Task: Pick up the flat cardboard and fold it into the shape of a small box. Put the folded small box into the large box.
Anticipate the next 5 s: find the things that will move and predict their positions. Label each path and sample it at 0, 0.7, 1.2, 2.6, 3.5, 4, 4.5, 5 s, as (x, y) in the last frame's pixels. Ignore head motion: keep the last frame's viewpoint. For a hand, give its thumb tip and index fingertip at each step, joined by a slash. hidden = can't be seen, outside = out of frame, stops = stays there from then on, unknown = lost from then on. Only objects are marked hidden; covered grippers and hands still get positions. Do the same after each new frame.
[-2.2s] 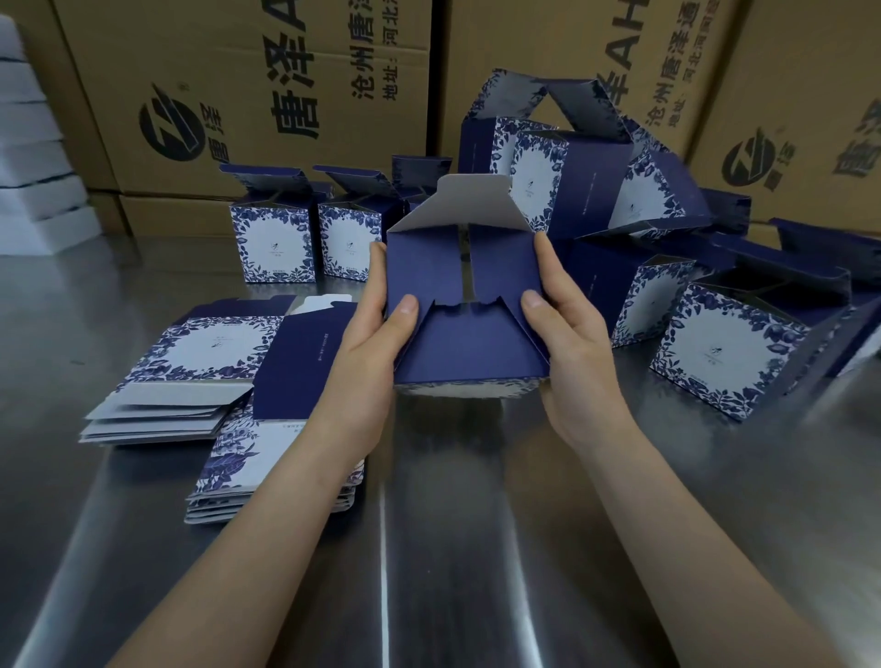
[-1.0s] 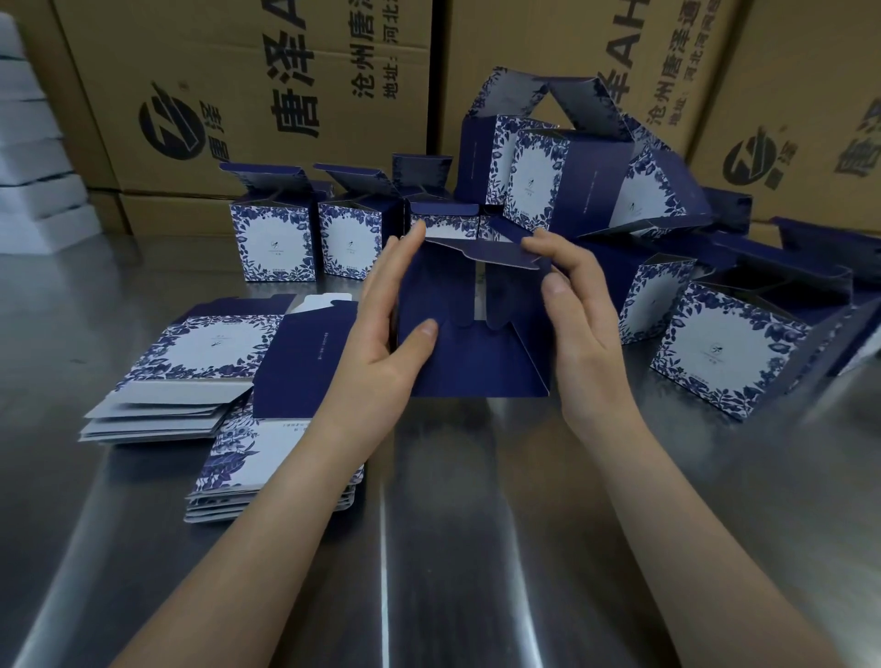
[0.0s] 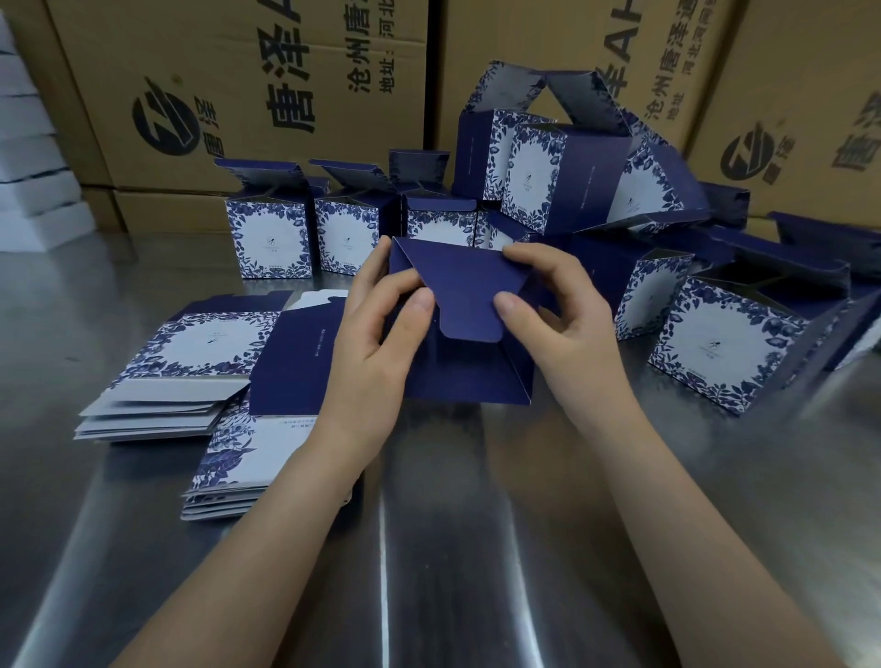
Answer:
navy and white floral small box: (463, 324) (461, 328) (458, 336) (487, 269) (423, 294) (447, 283) (447, 288) (449, 292)
left hand: (429, 296)/(447, 271) (439, 320)/(402, 227) (438, 322)/(408, 258) (355, 294)/(338, 252) (360, 307)/(371, 274) (399, 327)/(403, 280) (399, 332)/(373, 277) (397, 354)/(385, 303)
right hand: (499, 297)/(504, 255) (468, 343)/(498, 243) (468, 337)/(493, 267) (578, 252)/(561, 259) (510, 279)/(516, 246) (507, 292)/(510, 248) (482, 326)/(483, 267) (419, 350)/(425, 350)

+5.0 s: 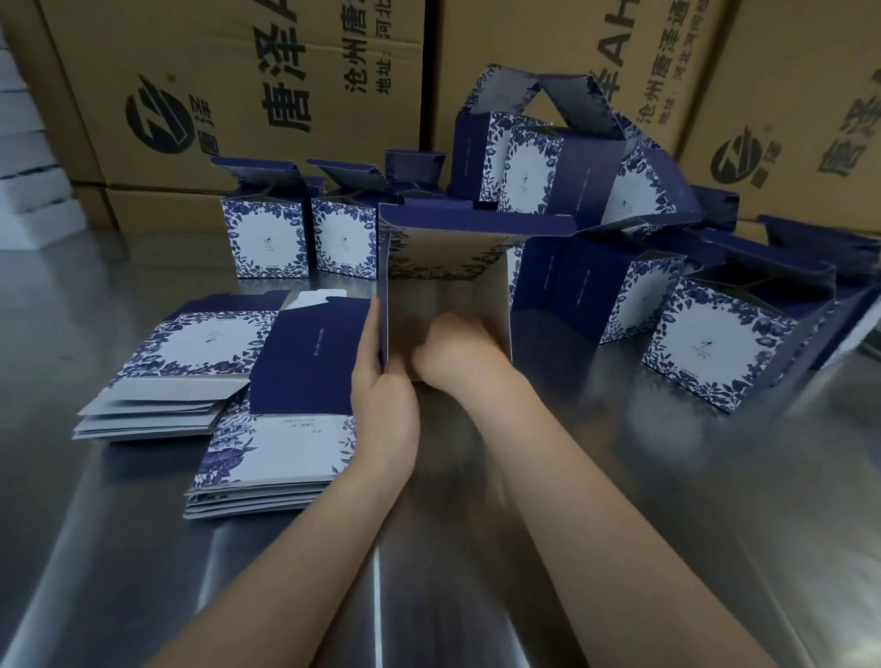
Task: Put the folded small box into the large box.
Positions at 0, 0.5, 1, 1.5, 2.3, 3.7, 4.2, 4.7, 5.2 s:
navy and white floral small box: (449, 292) (456, 291) (458, 297) (451, 296) (436, 288) (473, 358) (463, 373) stops
left hand: (397, 354)/(386, 303) (399, 363)/(393, 303) (394, 363)/(384, 302) (386, 358)/(381, 307) (387, 340)/(378, 299) (405, 295)/(428, 280) (405, 315)/(425, 300) (404, 316)/(421, 307) (406, 317)/(419, 314)
right hand: (419, 349)/(424, 350) (405, 358)/(417, 356) (411, 358)/(444, 334) (384, 362)/(392, 334) (390, 307)/(369, 307) (513, 312)/(502, 273) (505, 316)/(495, 291) (506, 315)/(497, 304) (505, 319)/(500, 316)

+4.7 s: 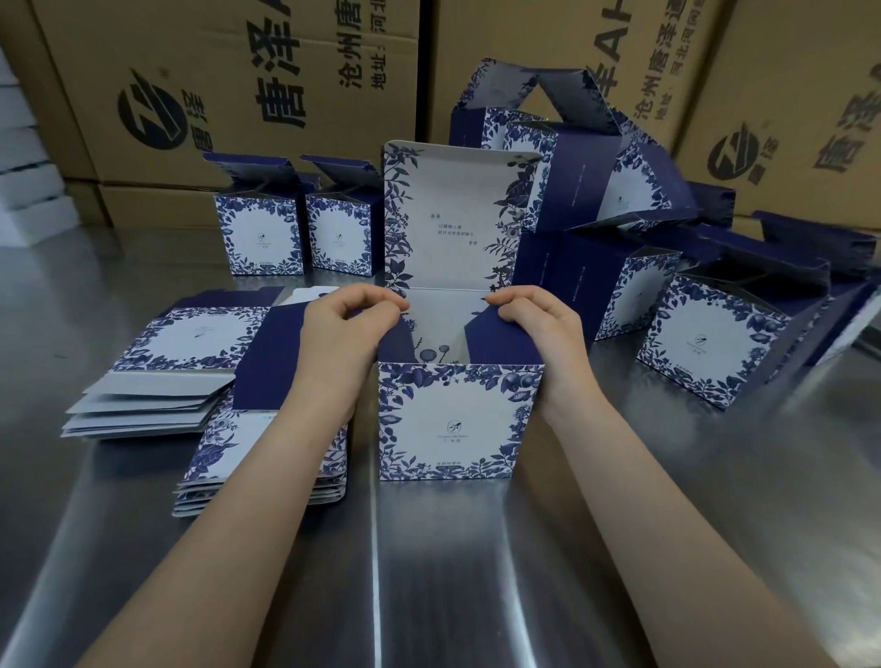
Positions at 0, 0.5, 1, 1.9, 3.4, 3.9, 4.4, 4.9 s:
navy and white floral small box: (454, 372) (454, 370) (443, 351) (442, 350) (443, 361) (443, 364) stops
left hand: (395, 312)/(413, 303) (397, 314)/(410, 311) (392, 301)/(407, 287) (395, 322)/(408, 304) (382, 300)/(375, 249) (388, 304)/(387, 253) (363, 303)/(391, 283) (381, 312)/(396, 284)
right hand: (499, 312)/(489, 300) (497, 315)/(492, 312) (490, 301)/(476, 282) (490, 317)/(474, 295) (496, 304)/(488, 278) (497, 300)/(491, 270) (512, 292)/(486, 278) (509, 302)/(493, 289)

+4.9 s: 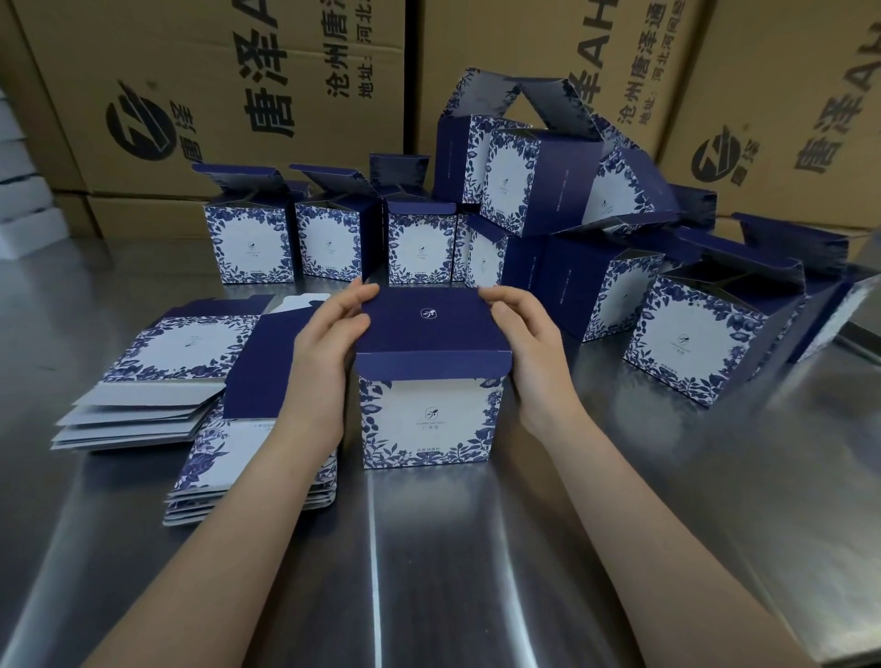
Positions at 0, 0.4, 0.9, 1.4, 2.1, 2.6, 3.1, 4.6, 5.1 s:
navy and white floral small box: (431, 375) (429, 362) (424, 355) stops
left hand: (368, 319)/(382, 291) (377, 302)/(383, 281) (408, 329)/(382, 268) (410, 336)/(401, 292) (404, 335)/(412, 304) (409, 329)/(422, 313) (416, 327)/(421, 315) (386, 323)/(392, 310) (379, 327)/(383, 317)
right hand: (494, 307)/(477, 294) (490, 302)/(470, 303) (457, 337)/(456, 299) (453, 340)/(453, 302) (460, 329)/(456, 300) (459, 328)/(453, 309) (446, 329)/(444, 312) (468, 327)/(462, 311) (468, 337)/(462, 311)

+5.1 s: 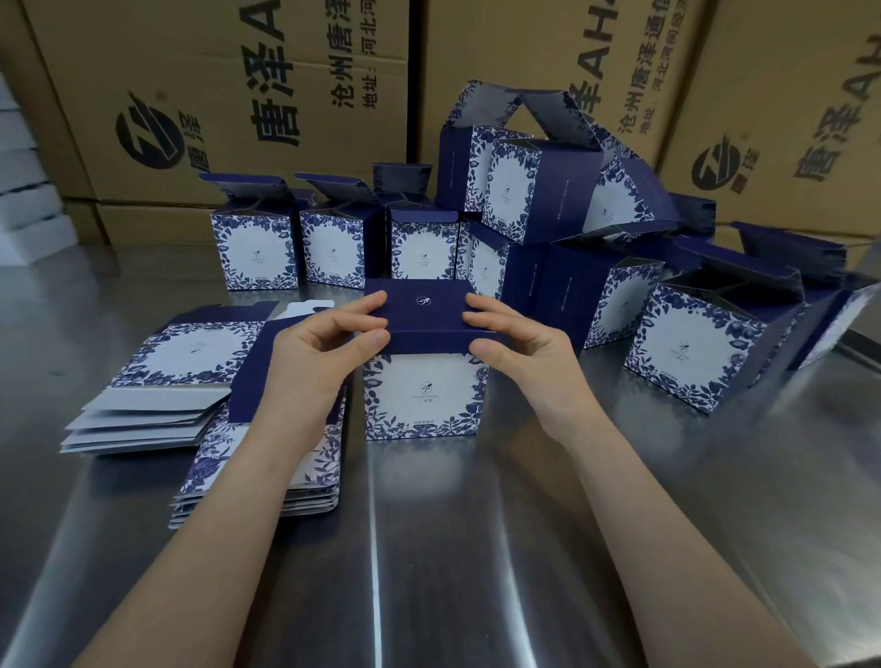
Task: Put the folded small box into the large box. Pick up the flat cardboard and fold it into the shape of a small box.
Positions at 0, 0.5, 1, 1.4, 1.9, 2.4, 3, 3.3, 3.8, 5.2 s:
navy and white floral small box: (424, 358) (425, 356) (560, 232) (681, 140) (633, 215) (617, 210) (627, 207) stops
navy and white floral flat cardboard blank: (248, 366) (248, 366) (248, 366) (248, 366) (248, 366) (248, 366) (248, 366) (248, 366) (265, 368) (429, 249)
left hand: (382, 334)/(387, 324) (386, 329)/(380, 305) (448, 364)/(457, 367) (482, 415)/(488, 422) (483, 426)/(486, 433) (480, 430)/(485, 436) (407, 360)/(417, 346) (365, 387)/(335, 346) (369, 395)/(351, 369) (366, 336)/(276, 277)
right hand: (470, 344)/(463, 318) (460, 347)/(459, 318) (613, 259)/(644, 231) (729, 137)/(759, 115) (665, 181)/(675, 162) (638, 189)/(681, 144) (553, 266)/(539, 230) (452, 350)/(426, 352) (451, 384)/(425, 379) (520, 301)/(514, 280)

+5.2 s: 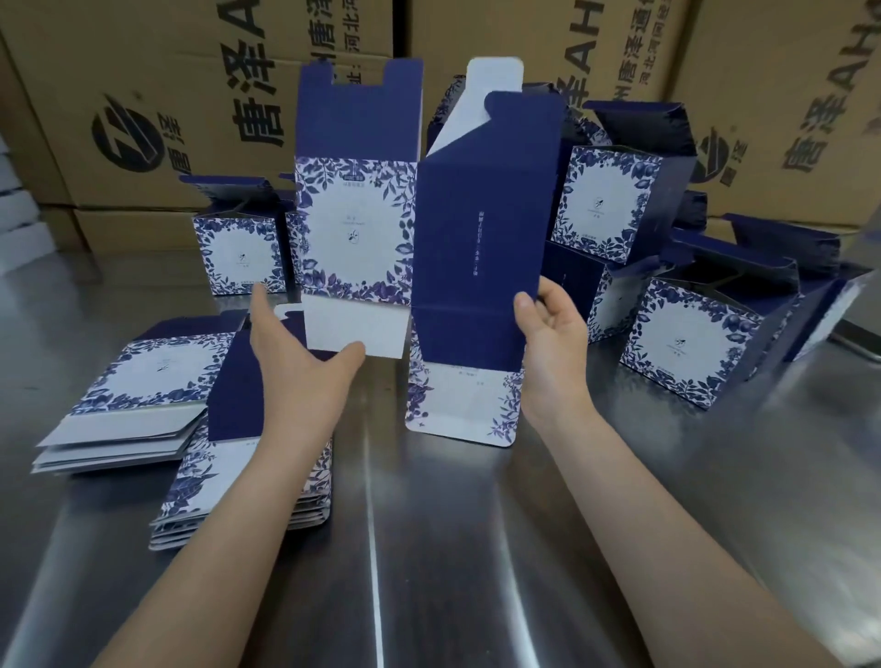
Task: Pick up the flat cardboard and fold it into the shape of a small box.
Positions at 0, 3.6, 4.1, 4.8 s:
navy and white floral flat cardboard blank: (417, 248) hidden hidden (454, 305)

